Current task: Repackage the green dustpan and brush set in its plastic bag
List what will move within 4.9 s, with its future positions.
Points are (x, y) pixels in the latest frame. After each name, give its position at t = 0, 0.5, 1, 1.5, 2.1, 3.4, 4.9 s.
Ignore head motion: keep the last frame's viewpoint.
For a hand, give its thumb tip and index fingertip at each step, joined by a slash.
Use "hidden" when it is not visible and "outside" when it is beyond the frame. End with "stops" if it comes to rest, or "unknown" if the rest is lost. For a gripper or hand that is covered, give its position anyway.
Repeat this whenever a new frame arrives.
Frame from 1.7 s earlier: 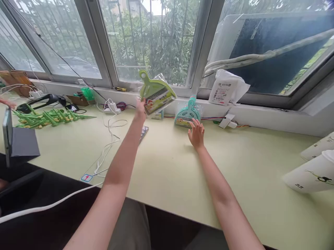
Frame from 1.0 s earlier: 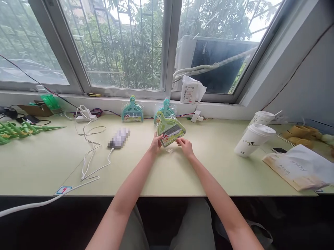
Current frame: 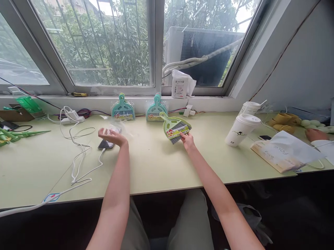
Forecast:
green dustpan and brush set: (175, 128) (169, 130) (155, 132) (169, 137) (171, 135) (175, 141) (175, 141)
colorful paper label: (178, 131) (172, 134) (196, 134) (208, 135) stops
left hand: (111, 132)/(103, 128) (158, 130)/(160, 130) (145, 126)/(148, 128) (166, 132)/(168, 128) (161, 131)/(163, 123) (168, 139)/(167, 144) (173, 138)/(172, 130)
right hand: (180, 132)/(183, 130) (174, 133)/(176, 131) (196, 132)/(191, 132) (173, 132)/(171, 132) (176, 132)/(176, 133) (172, 139)/(173, 139) (175, 131)/(177, 131)

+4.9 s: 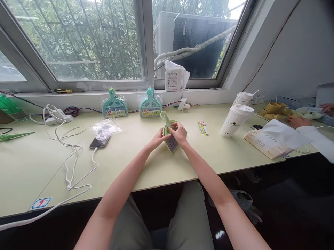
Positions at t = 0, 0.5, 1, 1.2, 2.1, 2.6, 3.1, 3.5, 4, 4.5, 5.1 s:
green dustpan and brush set: (170, 135) (153, 127) (146, 126) (149, 127) (159, 128) (160, 126) (161, 125) (162, 125) (163, 126) (162, 129) (163, 129)
clear plastic bag: (106, 128) (106, 128) (106, 128) (106, 128) (106, 128) (106, 128) (106, 128) (106, 128) (106, 128) (128, 131) (130, 129)
colorful paper label: (202, 128) (176, 126) (169, 137) (173, 132) (173, 123) (163, 129) (165, 129) (166, 129) (167, 130) stops
left hand: (168, 133)/(166, 125) (147, 127)/(147, 126) (142, 127)/(140, 125) (145, 127)/(142, 125) (157, 129)/(151, 122) (158, 129)/(152, 121) (158, 132)/(152, 121) (159, 132)/(153, 121) (128, 127)/(128, 121) (138, 132)/(139, 129) (142, 133)/(147, 134)
right hand: (170, 125)/(172, 126) (181, 131)/(177, 131) (172, 134)/(170, 131) (171, 134)/(171, 131) (176, 122)/(176, 118) (162, 132)/(166, 124) (167, 128)/(168, 125) (167, 129)/(166, 128) stops

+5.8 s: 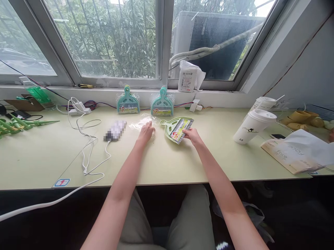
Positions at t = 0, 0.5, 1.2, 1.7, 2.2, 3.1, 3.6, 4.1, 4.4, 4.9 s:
green dustpan and brush set: (177, 129) (177, 130) (172, 129) (173, 128) (174, 123) (172, 123) (175, 122) (176, 119) stops
clear plastic bag: (142, 124) (143, 125) (152, 114) (151, 116) (155, 106) (152, 107) (161, 108) (164, 105) (166, 104) (167, 106)
colorful paper label: (182, 131) (181, 132) (176, 132) (177, 131) (178, 126) (177, 127) (177, 126) (178, 125) stops
left hand: (152, 131)/(156, 133) (150, 131)/(155, 132) (158, 125)/(163, 121) (156, 124)/(160, 121) (147, 114)/(134, 114) (157, 119)/(156, 113) (165, 124)/(169, 122) (168, 123)/(171, 119) (172, 124)/(174, 120) (170, 123)/(171, 120)

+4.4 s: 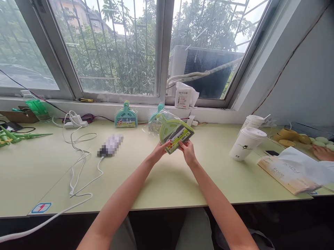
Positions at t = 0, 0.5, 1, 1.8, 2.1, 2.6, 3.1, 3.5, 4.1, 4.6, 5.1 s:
green dustpan and brush set: (175, 133) (173, 135) (175, 134) (174, 134) (172, 136) (174, 134) (175, 132) (174, 132) (163, 134) (161, 141) (159, 142)
clear plastic bag: (164, 122) (166, 123) (167, 125) (170, 124) (168, 126) (170, 127) (175, 132) (175, 133) (163, 135) (161, 142) (159, 142)
colorful paper label: (178, 140) (177, 140) (179, 140) (177, 140) (174, 142) (177, 142) (179, 139) (177, 139) (165, 139) (162, 145) (159, 145)
left hand: (170, 141)/(171, 136) (168, 139)/(168, 136) (172, 142)/(172, 138) (162, 135)/(165, 131) (166, 138)/(165, 135) (172, 143)/(171, 137) (178, 147)/(178, 140) (170, 141)/(169, 137) (158, 138)/(160, 137) (155, 142)/(158, 141) (152, 143)/(154, 142)
right hand: (178, 141)/(180, 139) (178, 141)/(179, 139) (179, 141)/(181, 139) (179, 141)/(180, 139) (176, 143)/(177, 140) (178, 141)/(179, 139) (179, 140)/(181, 138) (178, 140)/(179, 138) (179, 147)/(176, 142) (173, 151)/(168, 151) (175, 150)/(171, 152)

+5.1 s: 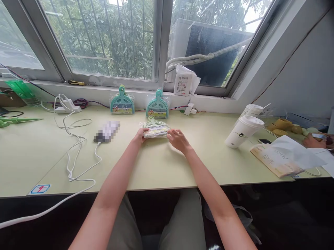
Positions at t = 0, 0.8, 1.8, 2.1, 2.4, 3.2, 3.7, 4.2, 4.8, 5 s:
green dustpan and brush set: (156, 128) (154, 130) (155, 129) (156, 129) (157, 129) (157, 129) (159, 131) (163, 126) (166, 124) (166, 124)
clear plastic bag: (156, 129) (154, 131) (155, 130) (156, 130) (157, 129) (157, 129) (159, 131) (163, 126) (166, 124) (166, 124)
colorful paper label: (156, 132) (154, 134) (155, 133) (157, 133) (158, 133) (157, 133) (159, 133) (164, 132) (167, 131) (167, 131)
left hand: (149, 130)/(151, 129) (148, 130)/(150, 129) (148, 129)/(150, 129) (150, 131)/(151, 130) (151, 132)/(154, 130) (150, 129)/(151, 129) (153, 132)/(156, 129) (158, 136)/(161, 129) (161, 138)/(163, 130) (161, 138)/(163, 130)
right hand: (172, 137)/(168, 138) (172, 139)/(169, 141) (171, 136)/(169, 137) (172, 134)/(174, 136) (174, 131)/(175, 133) (170, 135)/(168, 131) (173, 132)/(170, 134) (176, 129)/(175, 130) (179, 128)/(180, 128) (178, 128)/(180, 129)

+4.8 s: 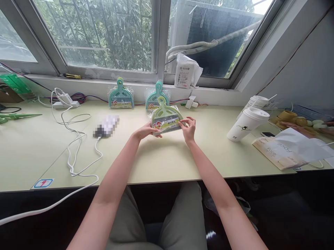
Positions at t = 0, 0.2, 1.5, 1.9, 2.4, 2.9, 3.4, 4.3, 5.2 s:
green dustpan and brush set: (166, 118) (166, 118) (172, 115) (171, 115) (170, 115) (169, 114) (169, 115) (160, 110) (157, 102)
clear plastic bag: (166, 118) (166, 118) (172, 115) (171, 115) (170, 115) (169, 114) (169, 115) (160, 110) (157, 102)
colorful paper label: (168, 125) (167, 125) (171, 122) (170, 122) (169, 122) (168, 122) (168, 124) (159, 116) (156, 109)
left hand: (161, 132)/(163, 124) (162, 132)/(163, 124) (161, 121)/(164, 123) (160, 120)/(163, 123) (159, 120)/(161, 125) (158, 121)/(155, 117) (157, 123)/(157, 121) (147, 117)/(149, 114) (146, 109)/(145, 107)
right hand: (180, 121)/(181, 122) (179, 122)/(181, 123) (180, 124)/(183, 123) (180, 124)/(183, 123) (179, 124)/(182, 123) (178, 124)/(182, 123) (174, 125)/(180, 120) (170, 117)/(170, 115) (167, 109)/(168, 104)

